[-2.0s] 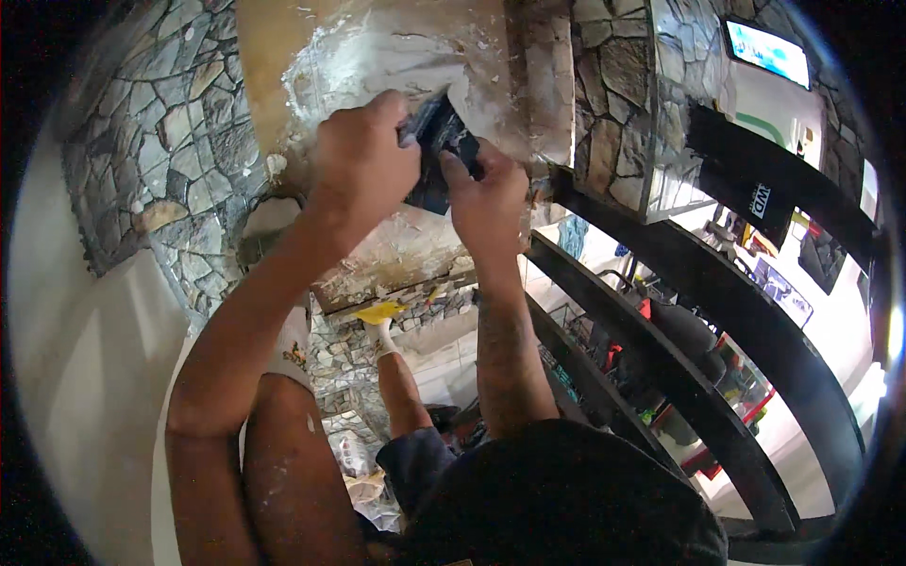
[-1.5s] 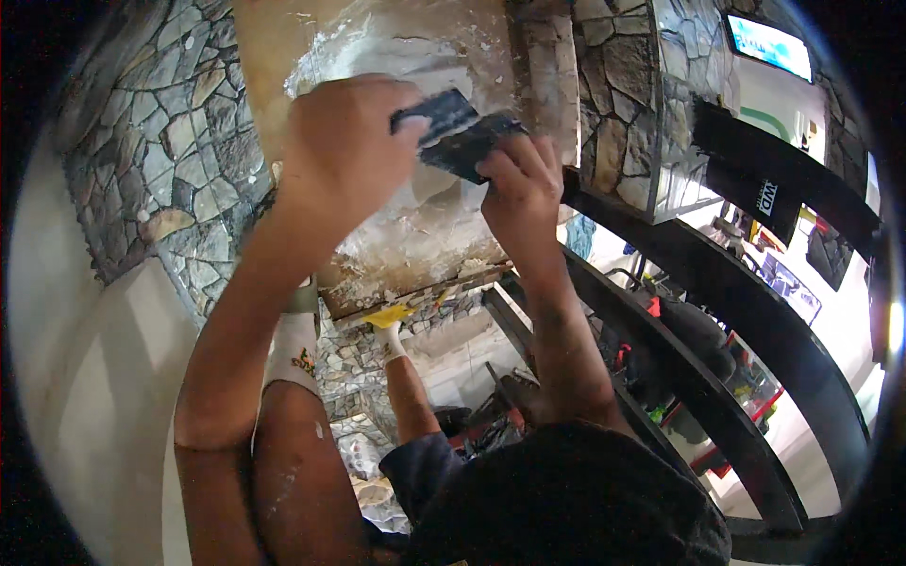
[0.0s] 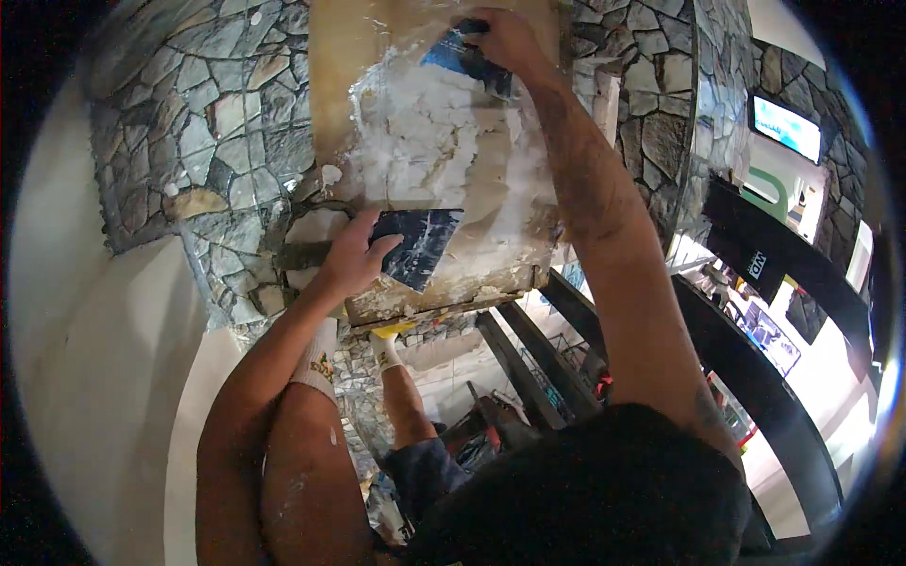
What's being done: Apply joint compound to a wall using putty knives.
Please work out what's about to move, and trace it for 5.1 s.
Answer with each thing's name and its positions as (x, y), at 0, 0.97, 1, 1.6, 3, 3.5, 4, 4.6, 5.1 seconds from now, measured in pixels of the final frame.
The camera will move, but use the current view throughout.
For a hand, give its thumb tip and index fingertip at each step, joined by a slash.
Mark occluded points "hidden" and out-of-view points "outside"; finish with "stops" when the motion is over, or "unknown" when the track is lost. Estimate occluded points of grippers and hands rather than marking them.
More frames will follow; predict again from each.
blue steel putty knife: (416, 243) (389, 233) (391, 231) (422, 183) (450, 197) (450, 198) (380, 121) (290, 65) (287, 92)
blue steel putty knife: (467, 57) (412, 112) (423, 146) (497, 193) (512, 180) (499, 165) (518, 225) (462, 245) (472, 193)
left hand: (397, 238)/(387, 207) (374, 223)/(367, 201) (368, 221)/(360, 199) (410, 181)/(389, 175) (447, 253)/(449, 248) (446, 260)/(446, 254) (360, 123)/(337, 128) (258, 66)/(247, 66) (249, 98)/(249, 104)
right hand: (466, 38)/(468, 16) (449, 136)/(432, 130) (457, 150)/(441, 145) (518, 199)/(533, 193) (536, 200)/(531, 184) (516, 183)/(524, 167) (533, 236)/(544, 232) (476, 258)/(478, 259) (481, 194)/(486, 200)

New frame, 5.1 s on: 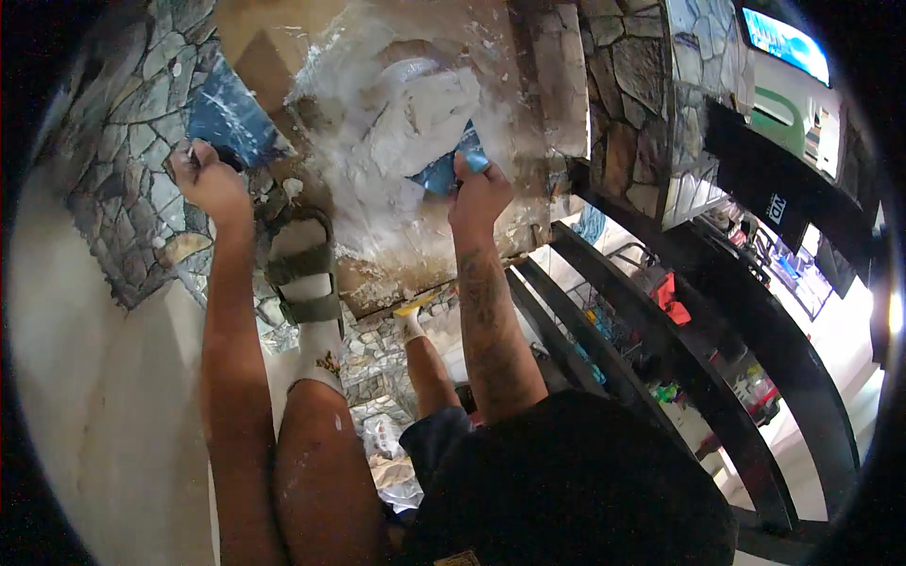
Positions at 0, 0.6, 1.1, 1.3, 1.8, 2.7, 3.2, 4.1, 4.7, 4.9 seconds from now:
blue steel putty knife: (231, 122) (354, 103) (353, 90) (338, 86) (280, 116) (218, 106) (270, 104) (369, 119) (368, 87) (332, 103)
blue steel putty knife: (450, 161) (420, 96) (425, 86) (460, 105) (409, 230) (381, 79) (419, 114) (419, 100) (391, 110) (451, 131)
left hand: (197, 141)/(199, 146) (332, 103)/(311, 93) (340, 81)/(324, 68) (317, 86)/(286, 83) (242, 104)/(225, 127) (182, 115)/(170, 134) (236, 106)/(219, 117) (361, 141)/(349, 109) (357, 110)/(340, 96) (313, 106)/(292, 101)
right hand: (461, 160)/(466, 165) (430, 72)/(442, 69) (439, 72)/(463, 52) (473, 138)/(488, 120) (411, 270)/(409, 265) (365, 66)/(378, 44) (462, 134)/(455, 115) (426, 113)/(441, 114) (385, 147)/(406, 130) (467, 143)/(480, 134)

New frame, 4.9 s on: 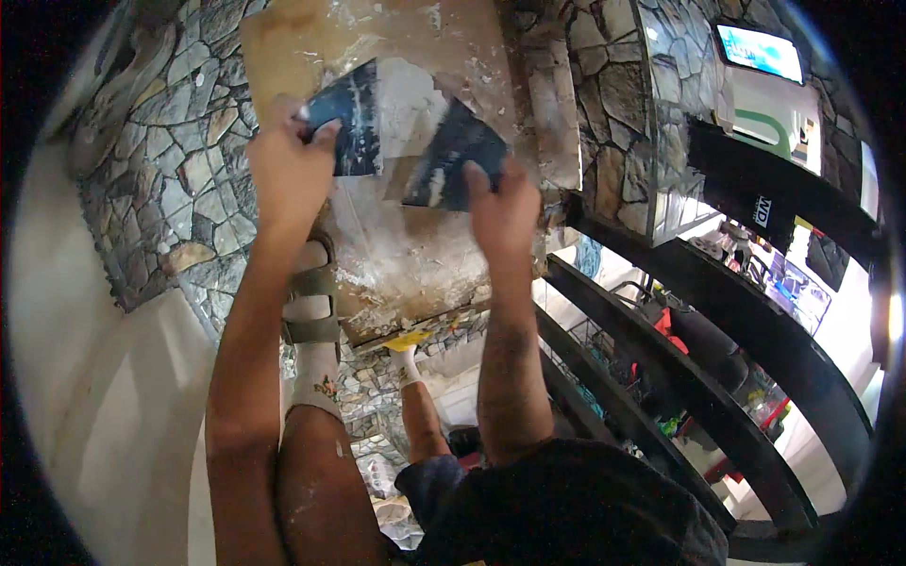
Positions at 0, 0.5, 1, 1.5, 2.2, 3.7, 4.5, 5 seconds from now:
blue steel putty knife: (347, 122) (348, 137) (384, 241) (398, 275) (407, 270) (406, 186) (409, 133) (438, 174)
blue steel putty knife: (456, 158) (493, 160) (424, 81) (430, 150) (439, 135) (475, 185) (489, 180) (473, 172)
left hand: (329, 124)/(310, 116) (327, 141)/(301, 135) (363, 246)/(343, 223) (375, 276)/(364, 247) (382, 273)/(375, 240) (401, 192)/(381, 196) (397, 141)/(381, 124) (422, 175)/(414, 166)
right hand: (470, 170)/(482, 162) (516, 172)/(531, 170) (425, 74)/(429, 49) (431, 196)/(426, 184) (439, 163)/(431, 151) (479, 162)/(503, 152) (507, 199)/(515, 192) (471, 221)/(465, 211)

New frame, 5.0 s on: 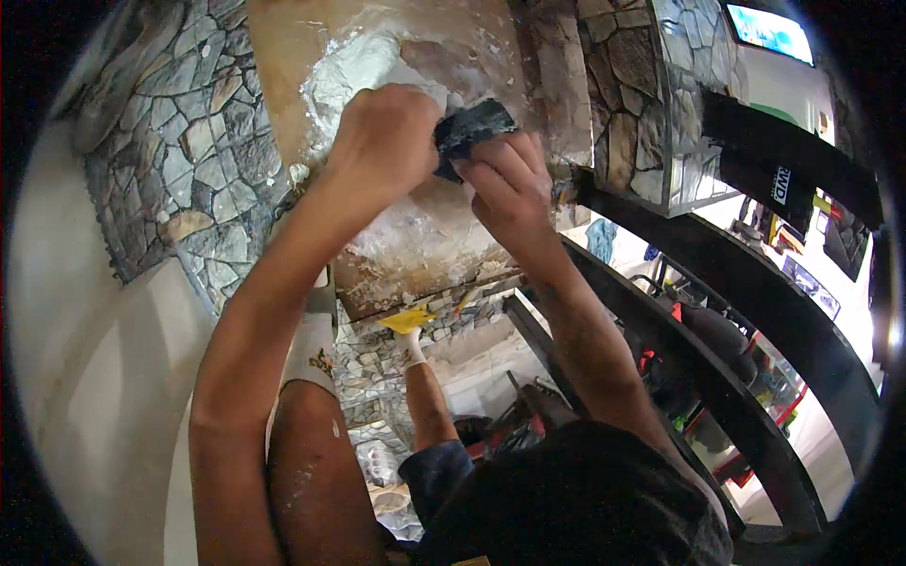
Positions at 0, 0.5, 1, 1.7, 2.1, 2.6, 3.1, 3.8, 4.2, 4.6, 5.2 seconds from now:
blue steel putty knife: (440, 137) (429, 142) (417, 148) (408, 146) (408, 152) (440, 161) (419, 111) (392, 121) (408, 121) (375, 122) (376, 116)
blue steel putty knife: (476, 133) (467, 120) (534, 178) (428, 125) (415, 132) (437, 117) (470, 128) (519, 138) (464, 121) (467, 245) (431, 192)
left hand: (423, 137)/(415, 129) (440, 112)/(430, 98) (423, 202)/(423, 199) (436, 208)/(434, 201) (432, 209)/(433, 197) (440, 222)/(445, 210) (412, 118)/(395, 106) (382, 129)/(361, 109) (398, 135)/(389, 117) (361, 123)/(339, 120) (376, 134)/(358, 133)
right hand: (474, 186)/(467, 173) (464, 185)/(456, 177) (567, 196)/(554, 172) (474, 148)/(448, 132) (464, 154)/(443, 139) (470, 123)/(456, 109) (491, 183)/(483, 172) (536, 154)/(561, 147) (475, 141)/(508, 128) (474, 250)/(480, 245) (438, 220)/(447, 206)

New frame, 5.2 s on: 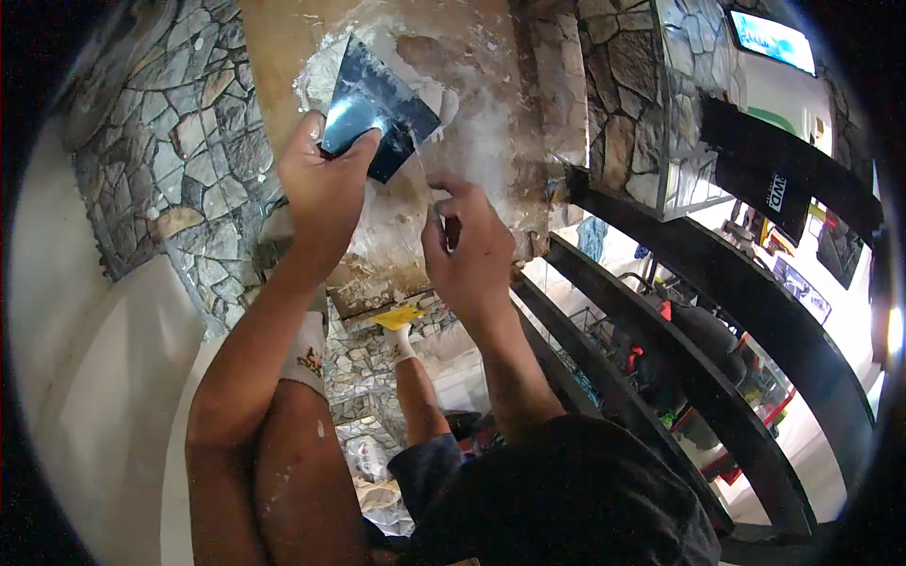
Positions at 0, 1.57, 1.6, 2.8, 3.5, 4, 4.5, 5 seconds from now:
blue steel putty knife: (375, 110) (399, 160) (405, 159) (406, 173) (416, 182) (408, 146) (435, 109) (383, 132)
blue steel putty knife: (429, 190) (528, 178) (525, 172) (492, 211) (457, 163) (475, 146) (471, 159) (508, 166)
left hand: (374, 129)/(357, 128) (364, 195)/(373, 181) (367, 194)/(379, 182) (392, 218)/(398, 211) (410, 230)/(411, 227) (405, 151)/(397, 138) (426, 111)/(413, 95) (367, 160)/(353, 152)
right hand: (435, 218)/(445, 204) (561, 182)/(570, 186) (573, 197)/(583, 205) (559, 231)/(547, 228) (499, 178)/(488, 160) (501, 194)/(491, 185) (500, 208)/(494, 200) (531, 181)/(534, 172)

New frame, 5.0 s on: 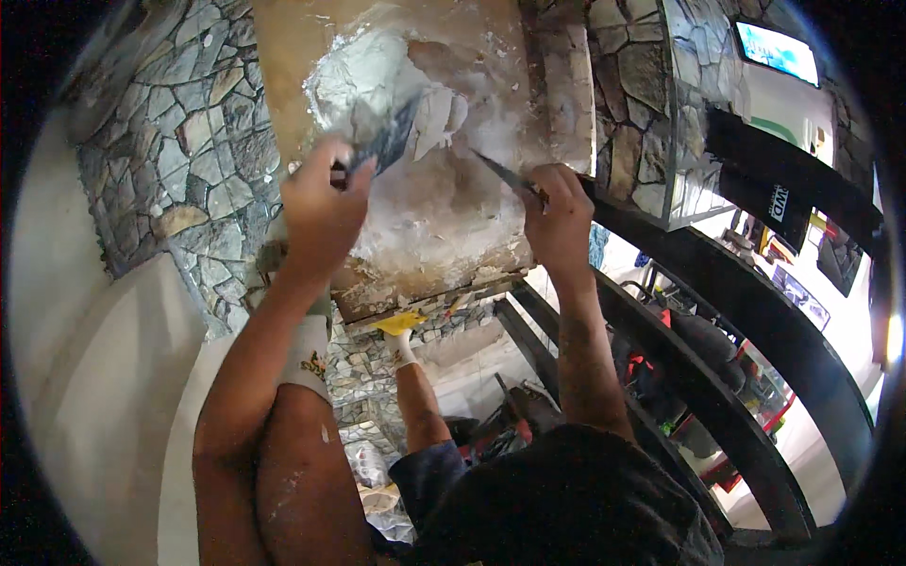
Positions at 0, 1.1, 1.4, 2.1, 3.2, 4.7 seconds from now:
blue steel putty knife: (384, 139) (361, 140) (345, 120) (344, 140) (389, 216) (363, 200)
blue steel putty knife: (507, 174) (471, 139) (451, 154) (479, 163) (522, 226) (488, 186)
left hand: (367, 167)/(353, 159) (345, 158)/(327, 162) (328, 133)/(312, 145) (326, 153)/(308, 149) (368, 202)/(383, 195) (341, 184)/(354, 176)
right hand: (529, 189)/(533, 180) (501, 150)/(486, 130) (482, 165)/(464, 144) (503, 182)/(485, 161) (506, 232)/(513, 210) (509, 218)/(483, 166)

